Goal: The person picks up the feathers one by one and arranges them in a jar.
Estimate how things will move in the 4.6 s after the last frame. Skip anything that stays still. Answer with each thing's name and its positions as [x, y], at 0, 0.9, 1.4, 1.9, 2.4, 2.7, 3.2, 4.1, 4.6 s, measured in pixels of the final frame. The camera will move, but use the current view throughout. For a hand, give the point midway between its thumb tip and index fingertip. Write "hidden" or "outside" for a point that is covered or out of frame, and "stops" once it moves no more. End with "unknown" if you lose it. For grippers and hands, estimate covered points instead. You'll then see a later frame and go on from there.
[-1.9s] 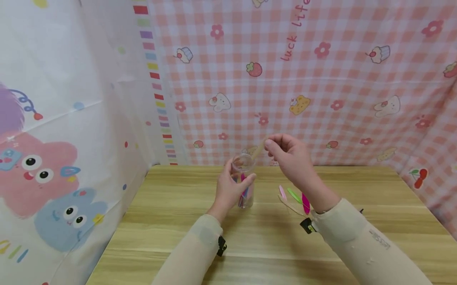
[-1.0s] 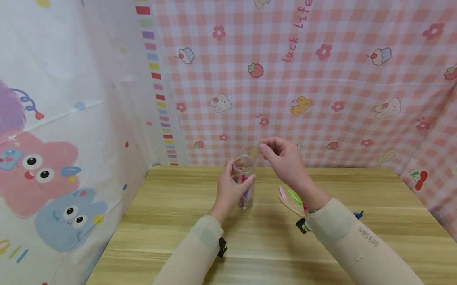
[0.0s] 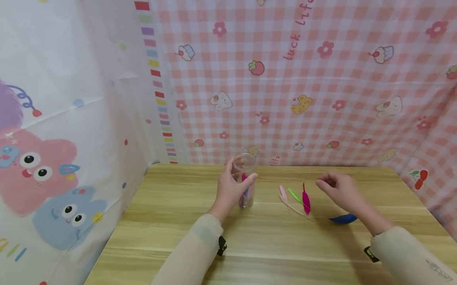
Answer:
dark blue feather: [344, 219] [338, 219] [336, 216] [325, 196] [307, 165] [286, 134] [253, 148] hidden hidden
right hand: [311, 180] [328, 215] [326, 201] [328, 212] [302, 156] [277, 124] [250, 136] [288, 185] [291, 189]

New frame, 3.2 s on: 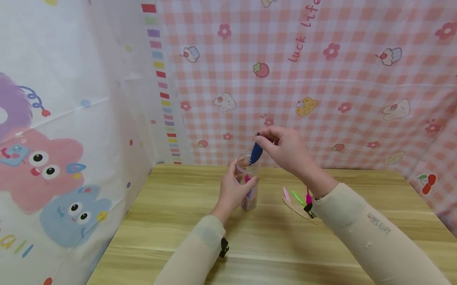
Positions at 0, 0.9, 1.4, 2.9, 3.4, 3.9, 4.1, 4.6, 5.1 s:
green feather: [297, 197] [297, 197] [297, 197] [297, 197] [297, 197] [297, 198] [300, 201] [301, 189] [269, 149]
magenta feather: [308, 199] [308, 199] [308, 199] [308, 199] [308, 199] [308, 199] [294, 198] [306, 201] [306, 201]
right hand: [254, 138] [292, 187] [295, 192] [289, 192] [285, 181] [298, 195] [299, 199] [293, 182] [271, 149]

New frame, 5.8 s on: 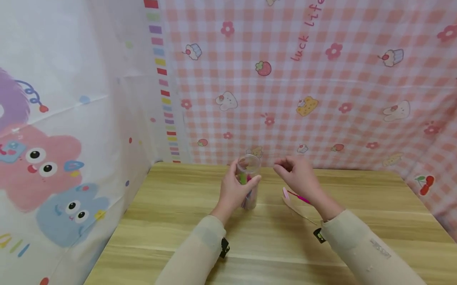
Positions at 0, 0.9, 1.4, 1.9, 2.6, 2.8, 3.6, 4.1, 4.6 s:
beige feather: [291, 207] [289, 205] [285, 176] [261, 148] hidden hidden hidden hidden hidden
light pink feather: [286, 195] [286, 195] [286, 195] [286, 195] [286, 195] [286, 195] [286, 195] [278, 185] [271, 177]
right hand: [271, 166] [289, 205] [282, 181] [263, 153] [259, 158] [261, 161] [280, 193] [283, 193] [268, 176]

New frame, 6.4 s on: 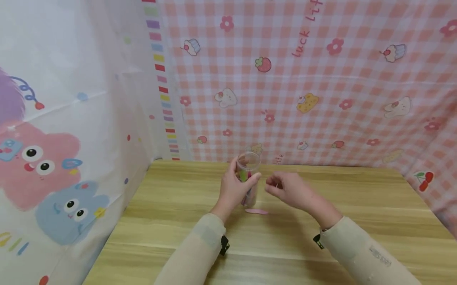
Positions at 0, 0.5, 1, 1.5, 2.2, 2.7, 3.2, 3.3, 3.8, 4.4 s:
light pink feather: [258, 211] [254, 210] [263, 201] [275, 145] [243, 162] stops
magenta feather: [313, 198] [313, 198] [313, 198] [313, 198] [313, 198] [313, 198] [309, 194] [308, 195] [295, 170] [268, 155]
right hand: [262, 184] [256, 207] [261, 199] [269, 147] [262, 153] [295, 182] [307, 197] [307, 198] [293, 171] [265, 145]

